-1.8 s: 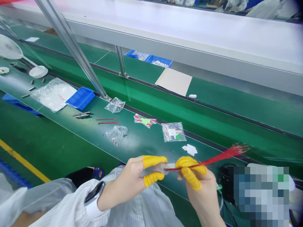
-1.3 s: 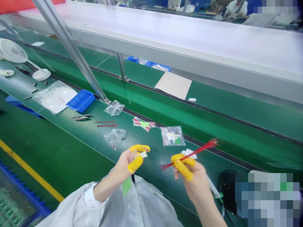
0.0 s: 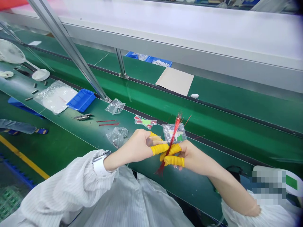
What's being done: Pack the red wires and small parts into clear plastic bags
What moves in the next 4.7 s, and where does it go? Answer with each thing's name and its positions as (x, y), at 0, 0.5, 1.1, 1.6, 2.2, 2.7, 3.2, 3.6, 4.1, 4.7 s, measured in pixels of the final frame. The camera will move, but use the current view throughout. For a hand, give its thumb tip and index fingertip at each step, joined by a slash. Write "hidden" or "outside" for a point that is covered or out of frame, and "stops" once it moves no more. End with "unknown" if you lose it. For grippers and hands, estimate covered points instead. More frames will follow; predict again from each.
large bundle of red wires: (171, 144) (176, 143) (230, 159) (214, 174) (210, 173) (202, 174) (192, 185) (196, 184) (189, 187) (186, 192)
clear plastic bag with beige label: (152, 143) (138, 161) (154, 168) (150, 181) (153, 175) (149, 167) (151, 169) (152, 168) (154, 167) (155, 167)
left hand: (168, 148)/(156, 153) (163, 155)/(152, 162) (169, 189)/(168, 153) (156, 165)/(162, 157) (155, 168)/(162, 155) (158, 178)/(157, 156) (157, 179)/(156, 159) (159, 178)/(158, 159) stops
right hand: (163, 161)/(164, 166) (166, 154)/(165, 155) (194, 160)/(193, 158) (186, 171)/(184, 169) (175, 166)/(176, 163) (170, 164)/(172, 166) (163, 175)/(164, 171) (192, 166)/(177, 162) (182, 170)/(176, 165) (176, 181)/(170, 181)

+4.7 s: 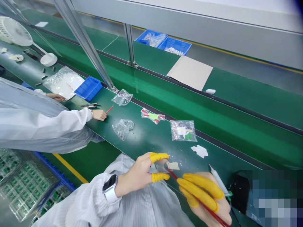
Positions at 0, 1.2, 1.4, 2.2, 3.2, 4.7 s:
large bundle of red wires: (201, 202) (220, 169) (217, 168) (188, 171) (174, 159) (153, 143)
clear plastic bag with beige label: (164, 167) (164, 171) (164, 171) (160, 173) (159, 169) (159, 164)
left hand: (168, 179)/(168, 157) (171, 184)/(171, 161) (173, 186)/(172, 163) (171, 184)/(170, 164) (169, 174)/(169, 161) (166, 127)/(181, 126)
right hand: (189, 187)/(182, 186) (179, 168)/(177, 165) (178, 168)/(176, 165) (169, 174)/(167, 169) (151, 174)/(150, 173) (145, 176)/(142, 174)

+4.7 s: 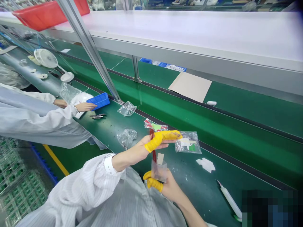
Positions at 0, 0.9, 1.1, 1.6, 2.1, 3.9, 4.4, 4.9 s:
large bundle of red wires: (153, 150) (157, 143) (159, 145) (159, 146) (158, 159) hidden hidden (149, 163)
clear plastic bag with beige label: (159, 170) (159, 172) (157, 171) (152, 178) (147, 188) hidden hidden (141, 185)
left hand: (163, 135)/(178, 135) (164, 157)/(166, 160) (166, 158)/(168, 162) (155, 162)/(161, 176) (154, 169)/(158, 190) unknown
right hand: (147, 183)/(144, 183) (154, 189)/(150, 173) (174, 157)/(164, 151) (169, 145)/(156, 142) (164, 147)/(148, 146) unknown

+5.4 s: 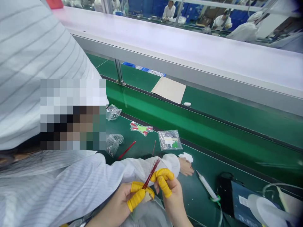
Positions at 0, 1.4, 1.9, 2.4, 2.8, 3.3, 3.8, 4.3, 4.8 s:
large bundle of red wires: (150, 178) (148, 175) (139, 176) (142, 175) (140, 170) (144, 174) (146, 176) (146, 175) (149, 174)
clear plastic bag with beige label: (147, 202) hidden (135, 208) (137, 207) (138, 203) (142, 204) (142, 205) (143, 203) (145, 204)
left hand: (152, 197)/(156, 204) (127, 168)/(136, 171) (138, 191)/(147, 201) (142, 190)/(151, 201) (142, 183)/(149, 189) (144, 185)/(155, 191) (143, 188)/(157, 192) (144, 184)/(151, 201) (146, 184)/(155, 199)

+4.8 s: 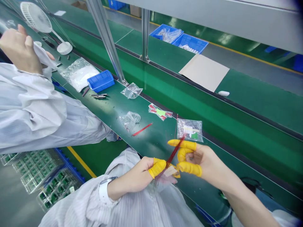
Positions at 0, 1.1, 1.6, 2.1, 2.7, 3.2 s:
large bundle of red wires: (172, 155) (169, 174) (172, 156) (166, 150) (135, 160) (141, 150)
clear plastic bag with beige label: (165, 180) (161, 189) (168, 168) (154, 168) (134, 165) (142, 153)
left hand: (170, 163)/(174, 178) (173, 214)/(172, 195) (185, 186)/(175, 170) (186, 171)/(175, 164) (160, 155)/(159, 153) (167, 165)/(166, 153)
right hand: (172, 165)/(168, 149) (165, 186)/(164, 180) (163, 162)/(160, 157) (163, 150)/(161, 140) (187, 107)/(169, 109) (144, 146)/(144, 146)

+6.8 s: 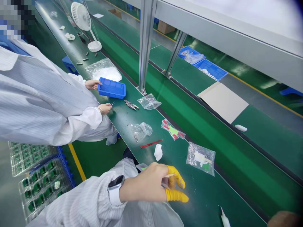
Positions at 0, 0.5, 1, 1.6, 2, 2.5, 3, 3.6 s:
clear plastic bag with beige label: (167, 182) (167, 184) (162, 186) (122, 157) (119, 154) (138, 131) (154, 136) (137, 142)
thin bunch of red wires: (151, 144) (151, 144) (151, 144) (151, 144) (151, 140) (158, 138) (207, 118) (170, 117)
left hand: (191, 210)/(187, 191) (192, 213)/(189, 197) (182, 207)/(176, 197) (136, 161)/(133, 160) (132, 156)/(128, 157) (151, 136)/(151, 133) (172, 138)/(168, 141) (156, 136)/(153, 138)

